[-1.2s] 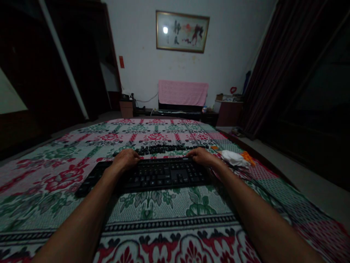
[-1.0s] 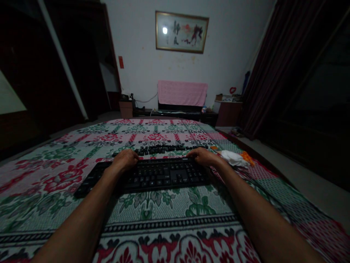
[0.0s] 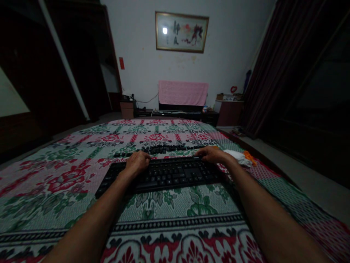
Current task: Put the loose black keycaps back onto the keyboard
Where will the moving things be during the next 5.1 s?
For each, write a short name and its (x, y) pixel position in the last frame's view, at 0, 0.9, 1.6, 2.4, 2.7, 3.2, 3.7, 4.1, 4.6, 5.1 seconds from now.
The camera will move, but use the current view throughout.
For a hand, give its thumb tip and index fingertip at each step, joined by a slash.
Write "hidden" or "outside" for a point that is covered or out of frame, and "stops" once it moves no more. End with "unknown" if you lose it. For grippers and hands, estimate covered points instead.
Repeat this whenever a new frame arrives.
black keycap: hidden (166, 149) (165, 150) (175, 161) (173, 162) (174, 162) (173, 165) (174, 166) (174, 166) hidden
left hand: (147, 159)/(151, 159) (138, 158)/(141, 159) (138, 158)/(141, 160) (154, 159)/(155, 158) (154, 159)/(155, 159) (154, 159)/(155, 159) (154, 159)/(155, 159) (154, 159)/(155, 159) (154, 159)/(154, 159) (149, 158)/(149, 160)
right hand: (206, 160)/(195, 158) (167, 153)/(164, 148) (166, 152)/(166, 152) (178, 164)/(175, 164) (176, 167)/(174, 168) (177, 167)/(175, 169) (176, 167)/(173, 168) (176, 167)/(173, 167) (177, 167)/(175, 170) (170, 154)/(165, 153)

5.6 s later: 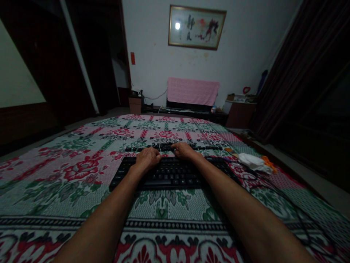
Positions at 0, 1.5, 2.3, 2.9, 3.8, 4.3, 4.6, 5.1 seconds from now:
black keycap: (173, 148) (184, 159) (183, 162) (182, 161) (182, 163) stops
right hand: (177, 151)/(171, 148) (185, 167)/(185, 165) (185, 167)/(186, 167) (182, 165)/(186, 168) (182, 166)/(183, 167) (181, 166)/(184, 167) (182, 166)/(183, 167) (182, 162)/(183, 167)

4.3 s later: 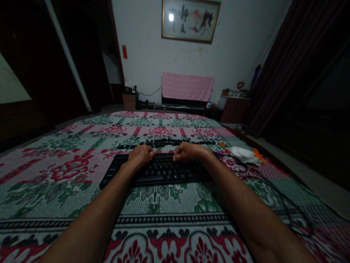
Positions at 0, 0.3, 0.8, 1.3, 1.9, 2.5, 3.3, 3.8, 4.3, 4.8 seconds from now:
left hand: (155, 152)/(153, 154) (155, 152)/(154, 155) (155, 152)/(154, 154) (155, 153)/(154, 157) (134, 160)/(136, 156) (132, 160)/(133, 157) (133, 159)/(133, 156) (139, 157)/(142, 154) (135, 158)/(132, 155) (141, 157)/(141, 156)
right hand: (174, 161)/(176, 163) (174, 162)/(176, 163) (175, 158)/(176, 162) (176, 160)/(175, 163) (175, 162)/(175, 165) (177, 163)/(174, 164) (177, 161)/(174, 162) (180, 160)/(177, 162) stops

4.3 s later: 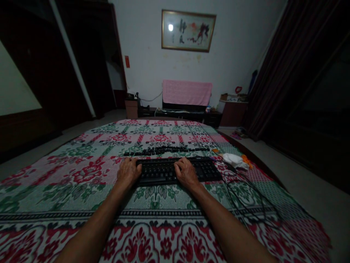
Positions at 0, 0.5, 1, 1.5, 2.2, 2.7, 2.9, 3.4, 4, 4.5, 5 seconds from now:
black keycap: hidden hidden hidden (163, 151) (164, 151) (173, 155) (175, 160) (173, 162) stops
left hand: (140, 163)/(137, 161) (145, 163)/(144, 162) (143, 162)/(145, 158) stops
right hand: (177, 164)/(174, 166) (178, 164)/(176, 166) (172, 156)/(170, 155) (165, 153)/(162, 151) (165, 154)/(164, 154) (172, 158)/(173, 157) (175, 164)/(175, 162) (175, 166)/(174, 165) stops

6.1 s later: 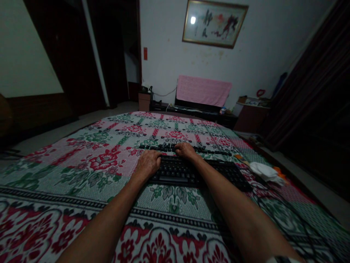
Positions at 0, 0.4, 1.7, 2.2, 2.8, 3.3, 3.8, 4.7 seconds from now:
black keycap: (176, 149) (176, 149) (187, 163) (187, 163) (186, 165) (186, 166) hidden hidden
right hand: (178, 151)/(174, 148) (178, 152)/(175, 150) (189, 167)/(186, 165) (189, 166)/(186, 166) (188, 165)/(188, 168) (188, 165)/(186, 167) (181, 153)/(178, 152) (176, 152)/(175, 153)

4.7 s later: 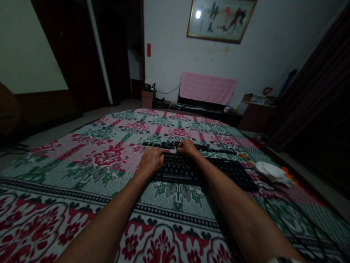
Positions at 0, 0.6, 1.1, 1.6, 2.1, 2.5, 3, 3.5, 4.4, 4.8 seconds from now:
black keycap: (179, 147) (189, 158) (188, 163) (187, 163) (187, 163) (187, 163) (186, 163) hidden hidden hidden
left hand: (164, 155)/(166, 152) (163, 155)/(166, 152) (163, 155)/(165, 152) (163, 155)/(165, 152) (163, 155)/(165, 152) (163, 155)/(166, 152) (163, 155)/(165, 152) (154, 149)/(156, 147) (154, 151)/(156, 151) (154, 152)/(156, 152)
right hand: (179, 150)/(178, 150) (190, 163)/(190, 163) (189, 167)/(189, 165) (188, 164)/(189, 165) (189, 163)/(188, 165) (189, 163)/(187, 165) (188, 164)/(188, 165) (184, 150)/(181, 150) (175, 148)/(173, 147) (175, 148)/(172, 145)

